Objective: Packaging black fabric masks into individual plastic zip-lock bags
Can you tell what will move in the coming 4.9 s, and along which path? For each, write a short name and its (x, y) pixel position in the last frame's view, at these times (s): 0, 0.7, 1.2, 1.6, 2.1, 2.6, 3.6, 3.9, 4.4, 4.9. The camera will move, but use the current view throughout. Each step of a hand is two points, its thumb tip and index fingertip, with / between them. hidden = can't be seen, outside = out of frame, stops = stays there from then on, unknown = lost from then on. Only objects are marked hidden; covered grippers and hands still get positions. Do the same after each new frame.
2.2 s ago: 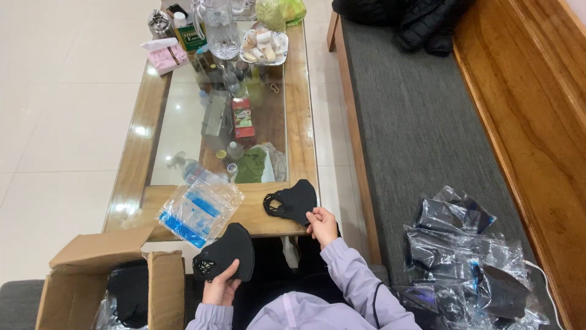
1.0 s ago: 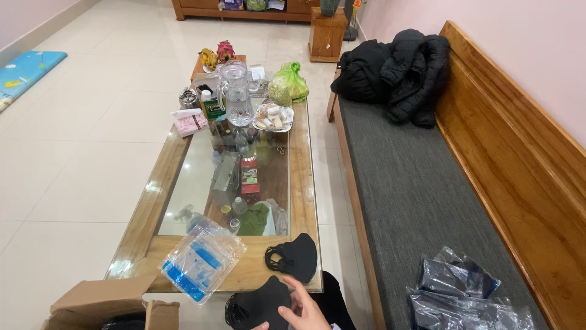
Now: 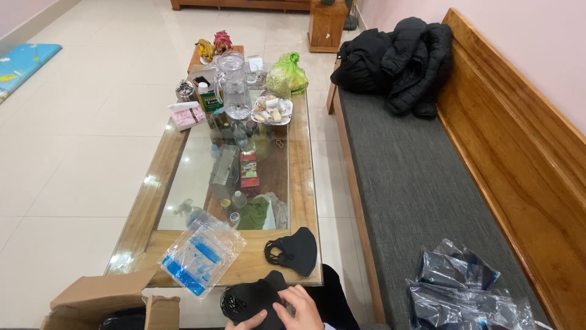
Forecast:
stack of black fabric masks: (254, 301) (238, 310) (229, 316) (238, 311) (248, 317) (265, 308) (273, 317) (271, 320) (258, 307) (263, 299)
black fabric mask: hidden (281, 262) (294, 249) (293, 250) (292, 264) stops
black fabric mask: hidden hidden hidden hidden hidden hidden hidden hidden (269, 301) (288, 253)
left hand: (266, 310)/(258, 306) (248, 324)/(241, 311) (237, 329)/(231, 317) (245, 326)/(240, 313) (255, 329)/(251, 317) (274, 316)/(269, 302) (283, 326)/(279, 307) (283, 327)/(278, 308) (277, 316)/(271, 302) (275, 309)/(263, 294)
right hand: (274, 302)/(278, 301) (289, 270)/(299, 276) (309, 260)/(313, 253) (310, 256)/(315, 244) (298, 285)/(296, 280) (285, 307)/(289, 282) (286, 308)/(284, 284) (282, 306)/(281, 291) (278, 324)/(276, 315) (304, 263)/(303, 260)

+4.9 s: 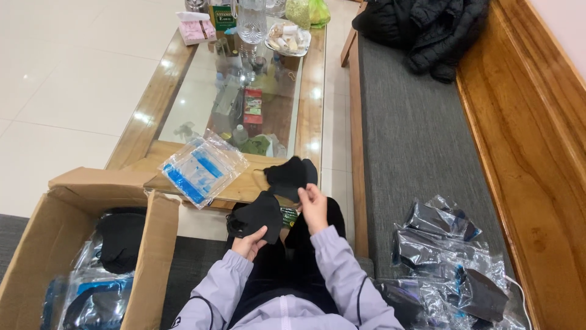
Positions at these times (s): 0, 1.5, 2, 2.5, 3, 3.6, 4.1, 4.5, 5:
black fabric mask: hidden hidden hidden (261, 209) (296, 179) stops
right hand: (301, 190)/(301, 187) (292, 176)/(300, 161) (279, 213)/(275, 201) (275, 217)/(275, 212) (308, 189)/(310, 185) (307, 188)/(310, 177) (287, 195)/(292, 183) (279, 209)/(283, 187) (279, 204)/(277, 195)

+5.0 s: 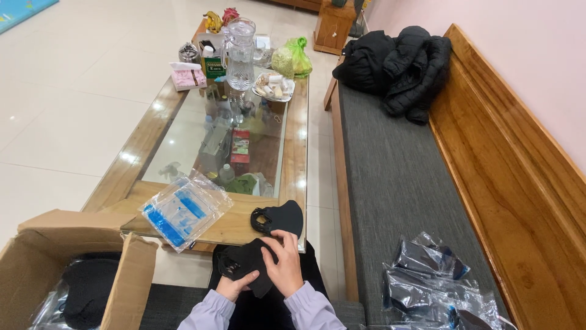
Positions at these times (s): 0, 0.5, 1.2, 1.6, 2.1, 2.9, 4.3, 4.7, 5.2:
stack of black fabric masks: (245, 263) (237, 261) (234, 258) (234, 258) (237, 256) (245, 259) (233, 258) (240, 262) (240, 262)
black fabric mask: hidden (249, 252) (281, 220) (281, 223) (280, 221) (284, 221) (284, 221) hidden hidden
black fabric mask: hidden hidden hidden hidden hidden hidden (245, 251) (279, 220) (282, 224)
left hand: (257, 273)/(252, 258) (251, 266)/(246, 254) (244, 268)/(240, 258) (244, 271)/(238, 254) (246, 266)/(239, 254) (254, 272)/(250, 259) (252, 271)/(246, 258) (257, 273)/(243, 258) (252, 277)/(240, 256)
right hand: (264, 248)/(262, 239) (258, 262)/(257, 254) (292, 228)/(296, 222) (295, 228)/(302, 216) (294, 228)/(300, 214) (263, 251)/(266, 230) (258, 259)/(256, 254) (287, 228)/(289, 226) (295, 230)/(303, 216)

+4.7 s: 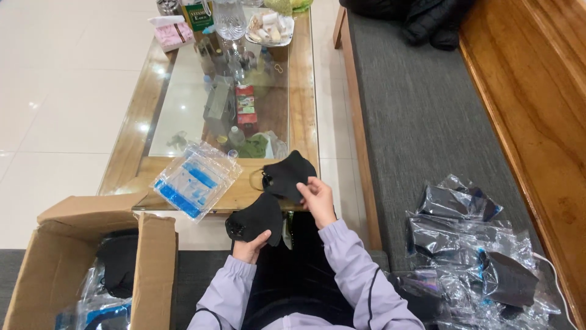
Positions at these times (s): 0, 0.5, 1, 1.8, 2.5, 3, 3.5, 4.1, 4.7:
black fabric mask: hidden hidden hidden hidden hidden (259, 215) (292, 179) stops
right hand: (298, 185)/(301, 182) (307, 185)/(314, 170) (305, 184)/(310, 171) (277, 213)/(279, 189) (271, 215)/(269, 209) (275, 222)/(271, 217) (306, 184)/(311, 175) (306, 185)/(311, 168) (303, 182)/(315, 163)

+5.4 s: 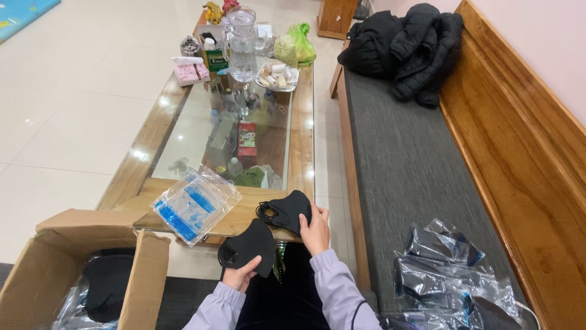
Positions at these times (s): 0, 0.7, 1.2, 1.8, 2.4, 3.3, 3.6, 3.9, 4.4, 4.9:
black fabric mask: hidden hidden hidden hidden (255, 247) (286, 213) stops
left hand: (257, 258)/(248, 243) (261, 260)/(254, 243) (265, 262)/(259, 245) (263, 260)/(257, 247) (262, 264)/(254, 248) (259, 264)/(252, 250) (260, 263)/(253, 248) (261, 260)/(254, 245) (262, 258)/(256, 245) (266, 261)/(261, 249)
right hand: (302, 214)/(311, 201) (270, 250)/(273, 228) (272, 239)/(269, 224) (266, 249)/(267, 243) (271, 248)/(270, 241) (303, 216)/(309, 203) (302, 217)/(309, 202) (302, 216)/(304, 202) (272, 243)/(277, 225) (274, 246)/(276, 225)

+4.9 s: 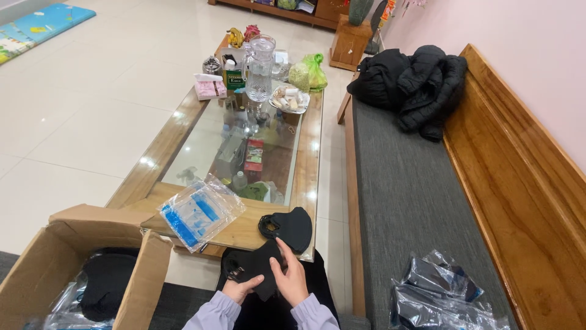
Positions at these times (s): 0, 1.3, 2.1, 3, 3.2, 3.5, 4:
black fabric mask: hidden (259, 257) (288, 229) stops
left hand: (263, 276)/(258, 264) (259, 275)/(252, 260) (253, 276)/(246, 260) (254, 272)/(246, 256) (254, 270)/(251, 260) (259, 273)/(254, 257) (263, 278)/(258, 262)
right hand: (272, 259)/(276, 239) (280, 253)/(276, 248) (304, 237)/(310, 226) (297, 237)/(302, 226) (299, 236)/(305, 225) (269, 258)/(276, 240) (270, 257)/(271, 238)

